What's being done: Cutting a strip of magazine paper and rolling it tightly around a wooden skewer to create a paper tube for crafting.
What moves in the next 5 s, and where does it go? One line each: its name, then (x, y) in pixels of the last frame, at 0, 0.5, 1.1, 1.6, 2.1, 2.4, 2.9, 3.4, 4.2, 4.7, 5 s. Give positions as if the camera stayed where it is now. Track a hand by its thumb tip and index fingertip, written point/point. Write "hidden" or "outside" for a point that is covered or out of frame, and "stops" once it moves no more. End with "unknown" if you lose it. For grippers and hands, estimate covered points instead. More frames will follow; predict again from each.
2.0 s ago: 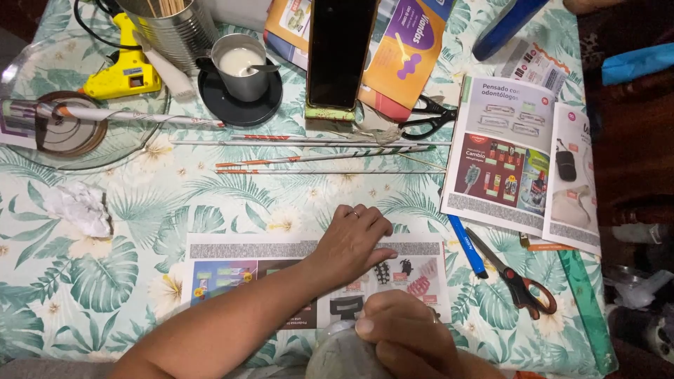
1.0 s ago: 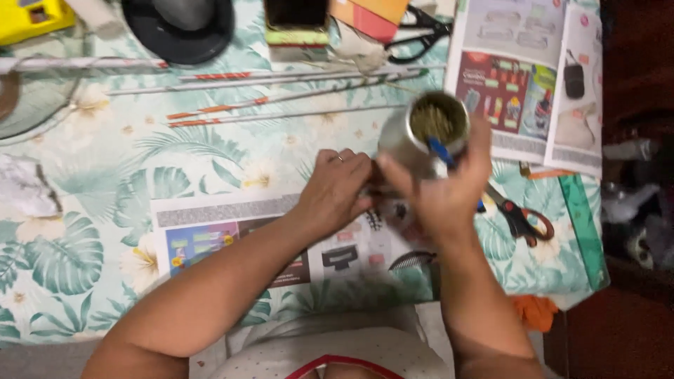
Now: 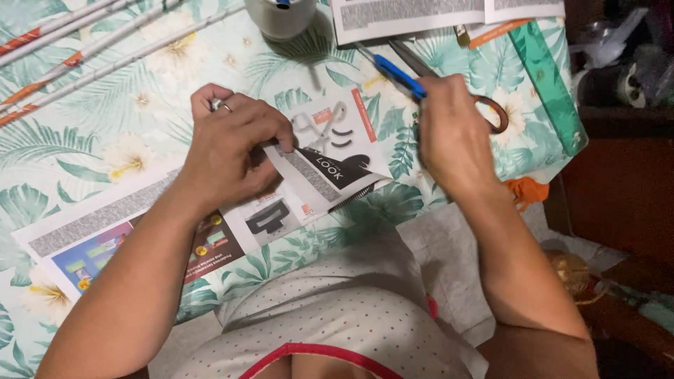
blue utility knife: (402, 77) (436, 181) (433, 176) (447, 174) (435, 184) (412, 195) (334, 236) (441, 213) (447, 205) (439, 202) (450, 199)
magazine strip with hair clip ads: (216, 211) (224, 204) (230, 195) (222, 195) stops
left hand: (276, 148)/(289, 148) (289, 142)/(294, 136) (360, 199)/(381, 165) (365, 207)/(397, 175) (360, 199)/(395, 176) (359, 199)/(391, 177) (350, 202)/(379, 178) (360, 226)/(343, 186) (368, 223)/(348, 180) (374, 217)/(354, 175) (367, 199)/(362, 200)
right hand: (432, 99)/(422, 77) (441, 188)/(437, 169) (437, 179)/(429, 166) (451, 176)/(441, 165) (443, 182)/(431, 174) (419, 191)/(409, 187) (344, 235)/(334, 232) (446, 219)/(447, 205) (449, 212)/(453, 196) (443, 209)/(447, 194) (452, 207)/(456, 191)

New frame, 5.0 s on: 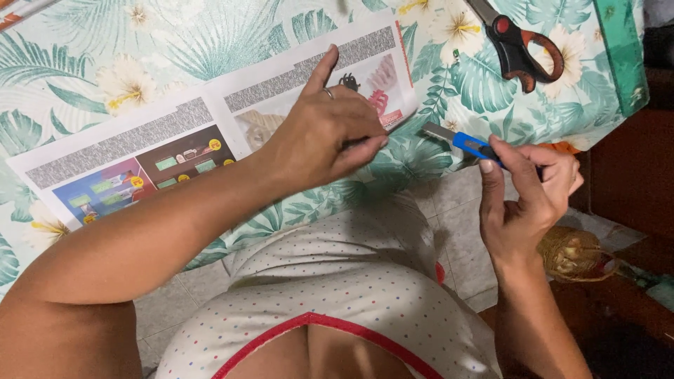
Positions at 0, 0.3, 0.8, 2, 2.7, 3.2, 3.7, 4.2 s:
blue utility knife: (484, 151) (486, 152) (471, 153) (361, 174) (335, 187) (302, 200) (241, 223) (234, 233)
magazine strip with hair clip ads: (225, 140) (228, 140) (226, 140) (242, 137) (242, 137) (242, 137) (242, 134) (222, 152)
left hand: (390, 143)/(383, 146) (386, 136)/(372, 142) (392, 166)/(380, 141) (298, 159)/(310, 150) (239, 209)/(281, 181) (240, 205)/(276, 180) (230, 209)/(252, 182) (153, 238)/(184, 212)
right hand: (488, 158)/(495, 139) (492, 161)/(500, 141) (474, 158)/(479, 143) (359, 180)/(355, 174) (339, 188)/(335, 179) (307, 198)/(298, 192) (249, 223)/(240, 214) (240, 238)/(233, 224)

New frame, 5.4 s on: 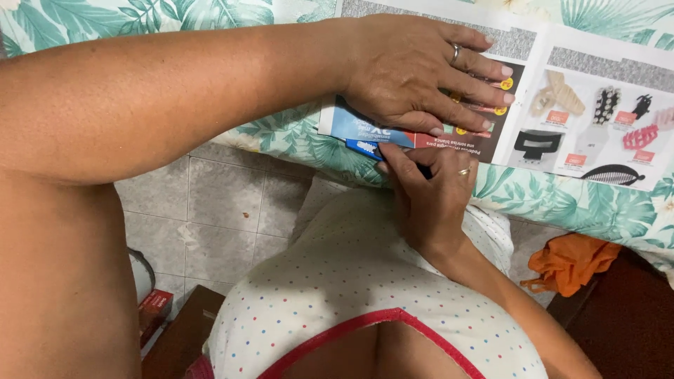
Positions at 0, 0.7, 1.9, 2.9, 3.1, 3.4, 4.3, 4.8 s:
blue utility knife: (377, 152) (362, 150) (393, 148) (386, 149) (385, 150) (385, 149) (413, 183) outside
magazine strip with hair clip ads: (518, 95) (522, 97) (538, 68) (533, 66) (533, 66) (533, 66) (537, 61) (519, 63)
left hand: (439, 133)/(485, 130) (441, 137)/(487, 131) (336, 125)/(381, 74) (325, 132)/(381, 87) (324, 133)/(380, 89) (326, 130)/(382, 88) (330, 112)/(382, 78) (336, 105)/outside
right hand: (396, 154)/(389, 141) (372, 152)/(370, 141) (403, 156)/(398, 142) (398, 156)/(391, 140) (396, 155)/(391, 140) (394, 155)/(390, 143) (423, 176)/(426, 172) outside

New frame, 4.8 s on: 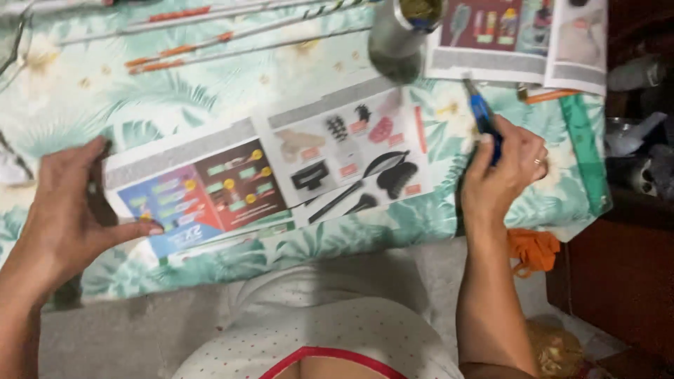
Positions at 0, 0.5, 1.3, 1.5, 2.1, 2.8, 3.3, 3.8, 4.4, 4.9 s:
metal mate cup with straw: (403, 26) (437, 20) (451, 225) (449, 217) (522, 143) hidden hidden hidden hidden hidden
blue utility knife: (484, 121) (492, 133) stops
magazine strip with hair clip ads: (272, 166) (293, 161) (247, 130) (250, 130) (250, 127) (248, 139) (203, 124) (322, 113) stops
magazine strip with toothbrush and comb ads: (297, 219) (297, 219) (297, 219) (297, 219) (297, 219) (297, 219) (297, 219) (292, 198) (249, 209) (251, 191)
thin wooden skewer: hidden hidden (420, 10) (420, 10) (420, 10) (420, 10) (420, 10) (420, 10) (420, 10) (401, 86)
left hand: (150, 237)/(101, 142) (174, 235)/(119, 200) (89, 195)/(111, 222) (91, 195)/(120, 234) (100, 196)/(123, 226) (96, 213)/(110, 236) (64, 208)/(101, 227) (207, 238)/(172, 196) (195, 219)/(188, 198) (196, 177)/(224, 144)
right hand: (487, 136)/(495, 118) (415, 40)/outside (505, 213)/(491, 218) (496, 226)/(504, 193) (534, 83)/(521, 94) unknown

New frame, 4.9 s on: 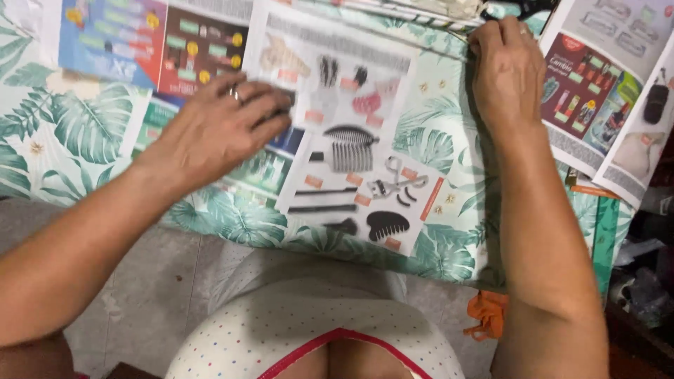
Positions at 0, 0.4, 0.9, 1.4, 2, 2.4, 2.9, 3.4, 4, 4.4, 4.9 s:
blue utility knife: (526, 187) (526, 187) (526, 187) (526, 187) (553, 196) (542, 198) stops
magazine strip with toothbrush and comb ads: (290, 168) (295, 155) (282, 153) (280, 151) (266, 147) (259, 148) (268, 147) stops
thin wooden skewer: (458, 116) (428, 164) (392, 220) (433, 216) (463, 224) (434, 216) (431, 202) stops
scissors with black and orange handles: (540, 208) (540, 208) (540, 208) (540, 208) (564, 185) (556, 212) stops
left hand: (245, 139)/(288, 116) (312, 172)/(322, 162) (326, 225)/(321, 225) (348, 221)/(361, 214) (308, 221)/(322, 203) (321, 223)/(325, 205) (360, 216)/(360, 218) (357, 211)/(366, 215) (349, 207)/(357, 219) (352, 211)/(358, 218) (362, 211)/(356, 219)

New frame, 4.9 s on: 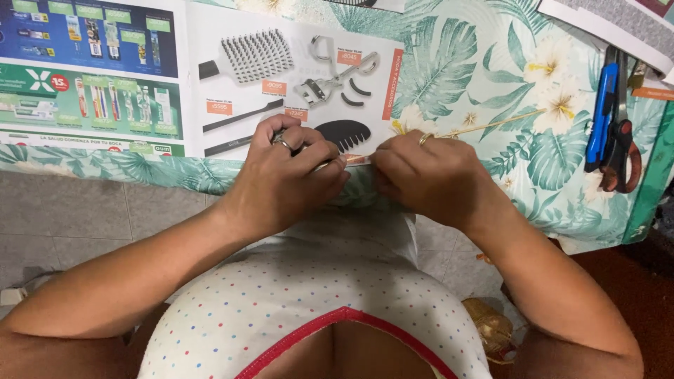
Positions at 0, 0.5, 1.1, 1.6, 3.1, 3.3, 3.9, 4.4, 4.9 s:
thin wooden skewer: (440, 137) (439, 135) (439, 151) (439, 151) (443, 147) (444, 145) (445, 143) (446, 140) (445, 134)
left hand: (340, 154)/(332, 166) (342, 150)/(336, 161) (342, 157)/(333, 160) (340, 156)/(333, 157) (337, 163)/(340, 165) (338, 164)/(338, 163) (336, 163)/(342, 153) (332, 159)/(343, 150) (331, 164)/(344, 140)
right hand: (382, 153)/(395, 167) (379, 160)/(388, 158) (388, 158)/(380, 165) (368, 155)/(370, 159) (363, 144)/(376, 155) (364, 142)/(377, 153) (363, 132)/(380, 152) (371, 172)/(363, 153) (354, 178)/(359, 145)

